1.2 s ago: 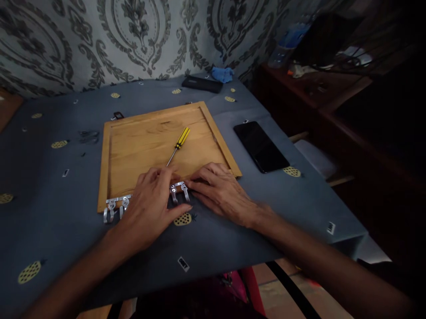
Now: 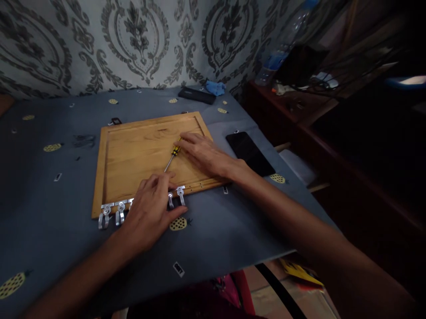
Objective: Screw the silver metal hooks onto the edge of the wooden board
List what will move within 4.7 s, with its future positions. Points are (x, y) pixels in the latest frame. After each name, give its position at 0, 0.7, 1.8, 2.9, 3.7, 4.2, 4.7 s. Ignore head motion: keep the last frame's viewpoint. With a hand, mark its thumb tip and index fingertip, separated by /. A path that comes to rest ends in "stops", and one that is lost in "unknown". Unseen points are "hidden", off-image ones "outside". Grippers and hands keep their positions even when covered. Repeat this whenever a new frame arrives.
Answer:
yellow and black screwdriver: (176, 151) (208, 156) (193, 172) (204, 166) (196, 172) (193, 172) (192, 174)
right hand: (185, 151)/(173, 146) (210, 146)/(213, 153) (188, 177)/(191, 174) (202, 164)/(200, 164) (190, 175)/(189, 175) (189, 181)/(190, 183) (182, 182)/(191, 179)

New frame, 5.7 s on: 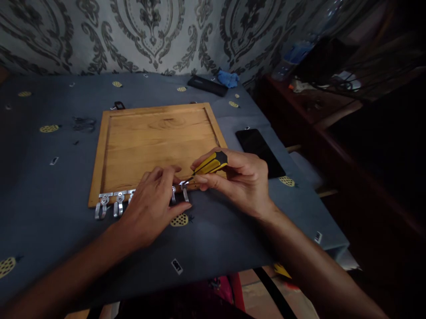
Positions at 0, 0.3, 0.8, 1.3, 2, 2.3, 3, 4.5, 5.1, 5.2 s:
yellow and black screwdriver: (205, 168) (204, 167) (204, 166) (229, 156) (211, 164) (205, 166) (200, 163) (204, 162) (210, 157) (223, 149)
right hand: (190, 178)/(196, 177) (187, 175)/(198, 174) (187, 173)/(198, 173) (218, 157)/(221, 158) (198, 168)/(210, 176) (192, 174)/(202, 179) (190, 173)/(200, 178) (195, 170)/(196, 171) (202, 162)/(197, 161) (214, 152)/(208, 148)

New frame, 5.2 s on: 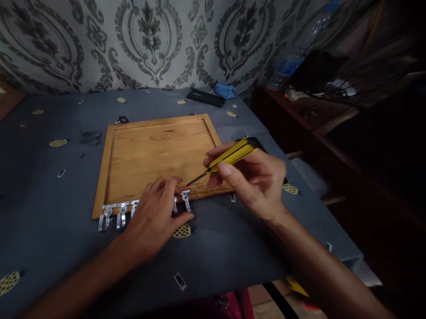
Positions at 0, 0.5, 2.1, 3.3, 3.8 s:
yellow and black screwdriver: (220, 162) (208, 172) (207, 176) (220, 172) (213, 175)
left hand: (186, 211)/(183, 186) (186, 211)/(183, 185) (191, 228)/(198, 201) (187, 211)/(184, 181) (187, 211)/(183, 182)
right hand: (212, 166)/(206, 161) (200, 177)/(197, 175) (199, 182)/(197, 182) (212, 175)/(208, 173) (204, 180)/(200, 178)

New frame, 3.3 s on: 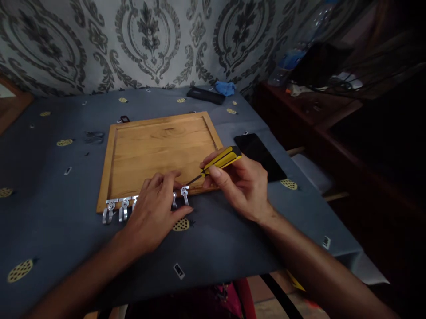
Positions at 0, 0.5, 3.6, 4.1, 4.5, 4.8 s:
yellow and black screwdriver: (214, 165) (208, 168) (198, 173) (204, 169) (210, 169) (211, 168)
left hand: (186, 205)/(182, 176) (186, 205)/(181, 177) (146, 233)/(159, 209) (90, 152)/(86, 146) (85, 154)/(86, 155) (76, 150)/(80, 159)
right hand: (207, 168)/(203, 167) (199, 173)/(196, 171) (184, 180)/(194, 180) (198, 173)/(199, 176) (201, 172)/(201, 173) (203, 170)/(202, 172)

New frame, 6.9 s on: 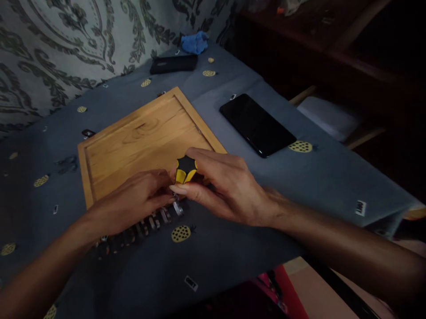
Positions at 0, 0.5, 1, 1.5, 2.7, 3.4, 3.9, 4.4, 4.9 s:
yellow and black screwdriver: (184, 174) (183, 173) (182, 172) (180, 176) (180, 181) stops
left hand: (178, 190)/(177, 197) (179, 195)/(171, 200) (155, 222)/(159, 219) (174, 245)/(175, 212) (172, 248)/(177, 239) (207, 232)/(207, 225) (201, 228)/(202, 231) (176, 239)/(183, 228) (203, 233)/(198, 225)
right hand: (171, 186)/(181, 189) (170, 185)/(187, 190) (168, 188)/(178, 183) (166, 191)/(176, 186) (166, 196)/(178, 191) (168, 198)/(182, 192) (167, 193)/(181, 189) (168, 199)/(184, 193) (169, 196)/(186, 195)

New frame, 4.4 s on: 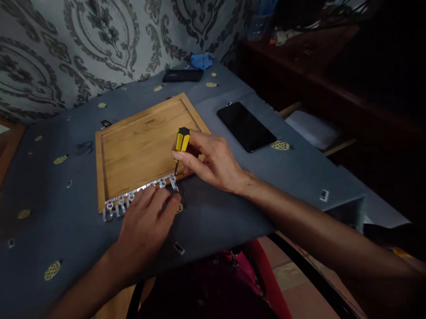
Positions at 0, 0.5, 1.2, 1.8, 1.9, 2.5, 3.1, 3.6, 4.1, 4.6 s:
left hand: (171, 200)/(177, 197) (193, 202)/(190, 200) (191, 207)/(186, 210) (192, 200)/(187, 205) (192, 201)/(187, 209) (169, 174)/(173, 176) (174, 174)/(175, 176) (175, 173)/(177, 174) (177, 172)/(179, 173) (174, 187)/(164, 165)
right hand: (169, 155)/(180, 160) (170, 154)/(182, 161) (170, 152)/(178, 157) (171, 153)/(177, 156) (172, 152)/(177, 156) (173, 151)/(183, 157) (173, 152)/(189, 159) (175, 149)/(193, 161) (174, 150)/(193, 160) (172, 151)/(186, 158)

